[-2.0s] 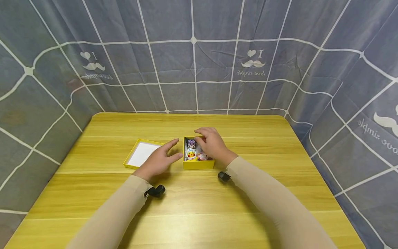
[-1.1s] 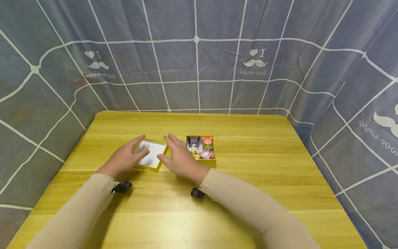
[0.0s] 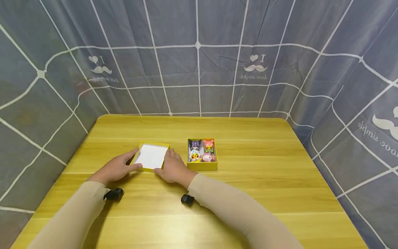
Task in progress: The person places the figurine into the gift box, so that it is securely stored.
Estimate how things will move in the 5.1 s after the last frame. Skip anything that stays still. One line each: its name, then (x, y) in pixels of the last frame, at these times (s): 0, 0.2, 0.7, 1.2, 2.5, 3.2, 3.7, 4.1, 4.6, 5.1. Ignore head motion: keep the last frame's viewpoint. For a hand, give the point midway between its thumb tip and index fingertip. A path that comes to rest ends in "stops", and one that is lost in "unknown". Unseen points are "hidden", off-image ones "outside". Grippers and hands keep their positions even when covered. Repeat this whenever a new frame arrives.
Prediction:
yellow gift box lid with white interior: (150, 157) (150, 157) (150, 158) (150, 158) (150, 158) (149, 158) (148, 154) (151, 147) (161, 141) (175, 137)
right hand: (159, 159) (158, 158) (158, 160) (158, 160) (158, 161) (158, 159) (157, 154) (160, 147) (171, 138) (185, 134)

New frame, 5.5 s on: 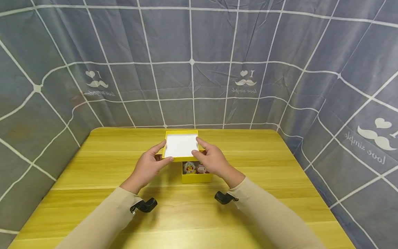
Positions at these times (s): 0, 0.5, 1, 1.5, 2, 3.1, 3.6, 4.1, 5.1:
yellow gift box lid with white interior: (181, 145) (188, 144) (193, 144) (195, 143) (195, 142) (196, 143) (195, 143) (196, 144) (196, 147)
left hand: (168, 149) (176, 148) (179, 148) (181, 147) (181, 147) (181, 145) (180, 143) (180, 141) (180, 139)
right hand: (191, 144) (199, 144) (203, 145) (204, 147) (204, 146) (205, 144) (206, 141) (207, 139) (208, 137)

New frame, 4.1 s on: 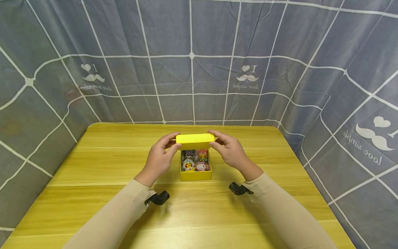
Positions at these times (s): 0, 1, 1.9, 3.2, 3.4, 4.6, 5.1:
yellow gift box lid with white interior: (195, 142) (196, 145) (196, 148) (196, 145) (196, 144) (196, 149) (196, 152)
left hand: (179, 138) (179, 137) (180, 137) (180, 137) (180, 138) (184, 146) (184, 149)
right hand: (206, 137) (208, 135) (207, 136) (207, 140) (207, 140) (206, 145) (206, 148)

